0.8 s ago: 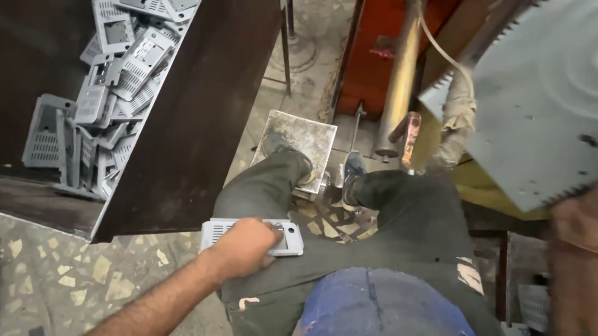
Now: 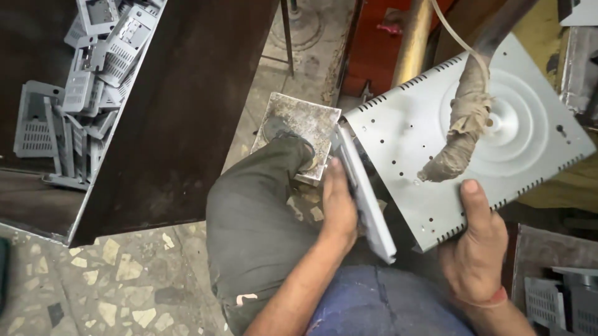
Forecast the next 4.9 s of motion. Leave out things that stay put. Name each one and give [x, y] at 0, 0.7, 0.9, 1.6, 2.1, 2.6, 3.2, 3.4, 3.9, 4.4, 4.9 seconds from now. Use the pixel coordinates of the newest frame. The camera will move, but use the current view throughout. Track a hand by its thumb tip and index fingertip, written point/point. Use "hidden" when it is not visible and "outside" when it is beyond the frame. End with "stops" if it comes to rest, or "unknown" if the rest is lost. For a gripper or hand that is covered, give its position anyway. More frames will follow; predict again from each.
small gray vented metal panel: [363, 194] [376, 137] [387, 122] [368, 143] hidden hidden hidden hidden hidden [339, 168] [386, 179]
large gray metal chassis plate with embossed rings: [472, 138] [475, 105] [483, 102] [472, 106] [485, 88] [498, 89] [493, 109] [478, 93] [434, 86] [412, 72] [423, 110]
left hand: [331, 161]/[347, 156] [408, 176]/[358, 100] [414, 169]/[367, 90] [389, 166]/[339, 98] [361, 168]/[377, 127] [387, 182]/[406, 144] [378, 187]/[397, 152] [361, 169]/[377, 136] [331, 161]/[340, 123] [311, 148]/[310, 110] [355, 154]/[352, 113]
right hand: [474, 184]/[443, 173] [479, 150]/[450, 139] [486, 146]/[462, 132] [508, 145]/[474, 126] [554, 108]/[536, 86] [571, 92]/[540, 73] [551, 107]/[535, 92] [540, 112]/[524, 88] [502, 95]/[470, 81] [471, 100]/[450, 84] [462, 137]/[430, 128]

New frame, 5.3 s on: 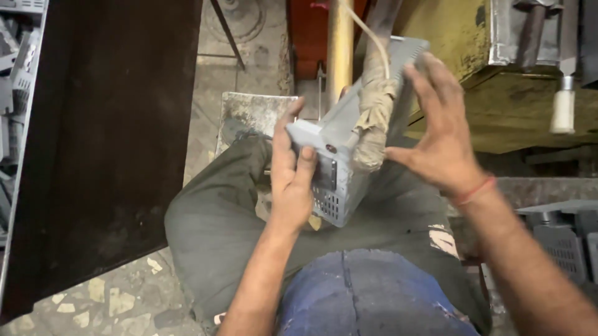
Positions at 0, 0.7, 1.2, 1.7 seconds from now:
small gray vented metal panel: [322, 174] [325, 147] [327, 153] [329, 159]
large gray metal chassis plate with embossed rings: [378, 117] [427, 131] [419, 127] [431, 127]
left hand: [312, 145]/[293, 103] [342, 177]/[329, 119] [344, 177]/[331, 118] [325, 155]/[323, 113]
right hand: [374, 156]/[406, 74] [395, 176]/[390, 129] [406, 172]/[395, 131] [414, 182]/[396, 137]

